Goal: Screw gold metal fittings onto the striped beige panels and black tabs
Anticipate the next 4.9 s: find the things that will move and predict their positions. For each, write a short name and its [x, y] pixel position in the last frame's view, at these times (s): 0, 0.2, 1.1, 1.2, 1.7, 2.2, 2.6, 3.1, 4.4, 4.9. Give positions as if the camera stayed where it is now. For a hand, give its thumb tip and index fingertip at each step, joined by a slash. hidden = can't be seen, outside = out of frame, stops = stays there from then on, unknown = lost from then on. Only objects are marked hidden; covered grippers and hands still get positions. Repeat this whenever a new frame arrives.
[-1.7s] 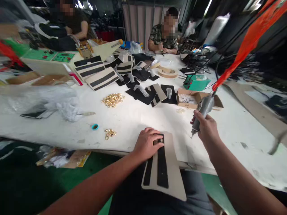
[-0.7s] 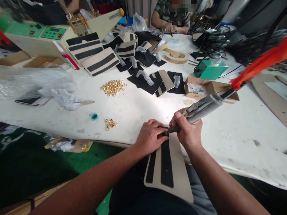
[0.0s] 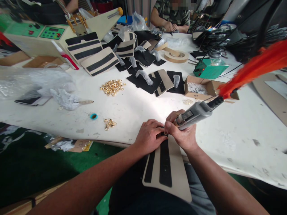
grey electric screwdriver: [193, 115] [193, 115] [191, 115] [191, 114] [191, 115] [203, 119] [220, 113] [236, 119] [215, 105] [215, 105]
beige panel with black stripes: [166, 165] [166, 165] [164, 163] [164, 163] [164, 161] [162, 155] [163, 153] [164, 153] [163, 148] [163, 148]
left hand: [166, 136]/[168, 131] [166, 136]/[168, 131] [166, 135]/[167, 132] [166, 136]/[167, 132] [165, 135]/[167, 131] [165, 137]/[167, 131] [165, 136]/[167, 130] [165, 136]/[167, 130] [144, 147]/[149, 139] [148, 151]/[153, 145]
right hand: [165, 124]/[171, 127] [165, 124]/[172, 128] [165, 123]/[172, 125] [165, 122]/[171, 125] [165, 122]/[172, 126] [175, 127]/[176, 126] [197, 112]/[191, 109] [233, 115]/[227, 115] [169, 155]/[166, 146] [215, 118]/[217, 111]

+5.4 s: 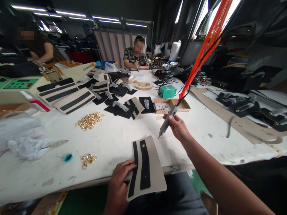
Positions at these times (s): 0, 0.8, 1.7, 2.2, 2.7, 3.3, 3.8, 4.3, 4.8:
beige panel with black stripes: [146, 167] [146, 167] [130, 207] [103, 202] outside outside outside outside [151, 214]
gold ring fitting: hidden hidden hidden hidden hidden hidden hidden [124, 190] [150, 198]
left hand: [134, 177]/[137, 168] [133, 178]/[137, 169] [109, 197]/[115, 199] [63, 212]/[78, 191] outside/[67, 204] outside/[89, 208] outside/[92, 207] outside [142, 210]/[151, 205]
right hand: [169, 117]/[168, 115] [174, 122]/[177, 118] [137, 191]/[131, 168] [111, 181]/[119, 182] [87, 197]/[100, 194] [93, 167]/[94, 164] [93, 163]/[94, 163] [124, 193]/[123, 193] [153, 197]/[151, 211]

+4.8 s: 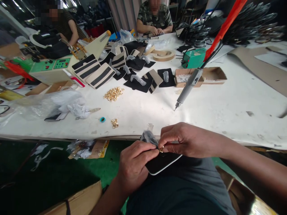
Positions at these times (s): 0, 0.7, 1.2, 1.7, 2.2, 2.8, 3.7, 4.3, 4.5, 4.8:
beige panel with black stripes: [161, 160] [166, 158] [168, 160] [172, 171] [171, 170] [168, 163] [160, 150] [161, 148] stops
gold ring fitting: [161, 149] [167, 147] [165, 148] [169, 153] [168, 155] [163, 149] hidden hidden hidden hidden
left hand: [154, 156]/[162, 154] [160, 155]/[166, 151] [160, 158]/[167, 154] [160, 163]/[166, 160] [161, 161]/[167, 158] [161, 158]/[165, 155] [162, 127]/[160, 124] [159, 128]/[159, 125] [159, 129]/[160, 125] [157, 129]/[154, 117]
right hand: [164, 149]/[161, 157] [170, 149]/[167, 155] [166, 152]/[166, 152] [170, 157]/[167, 154] [169, 159]/[167, 158] [166, 153]/[166, 145] [164, 126]/[167, 129] [162, 127]/[164, 128] stops

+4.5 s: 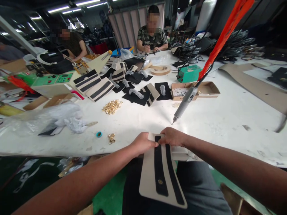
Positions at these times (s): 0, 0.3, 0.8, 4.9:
left hand: [158, 145]/[158, 141] [155, 145]/[153, 132] [158, 146]/[158, 142] unknown
right hand: [161, 143]/[163, 144] [160, 143]/[164, 144] [161, 140]/[159, 139] [187, 99]/[184, 102]

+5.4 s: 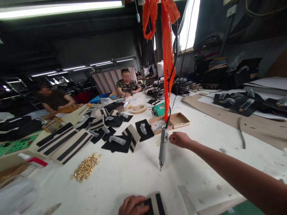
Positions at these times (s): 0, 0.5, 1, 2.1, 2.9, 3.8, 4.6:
grey electric screwdriver: [163, 146] [163, 146] [163, 146] [163, 146] [164, 146] [151, 174] [151, 175]
right hand: [173, 140]/[171, 141] [171, 140]/[172, 143] [174, 173]/[176, 175] [154, 214]/outside [158, 150]/[162, 148] [135, 197]/[143, 195] [134, 199]/[142, 199]

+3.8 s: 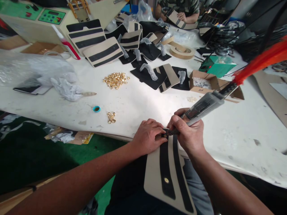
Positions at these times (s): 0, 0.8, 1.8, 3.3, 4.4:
grey electric screwdriver: [199, 110] [198, 111] [200, 114] [204, 111] [275, 111]
beige panel with black stripes: [167, 170] [167, 170] [168, 170] [165, 166] [163, 157]
left hand: [166, 140]/[166, 134] [166, 139]/[166, 134] [167, 139]/[167, 133] [168, 138]/[166, 132] [164, 135]/[168, 127]
right hand: [172, 117]/[175, 121] [170, 118]/[173, 122] [170, 125]/[174, 124] [173, 122]/[173, 123] [244, 114]/[253, 108]

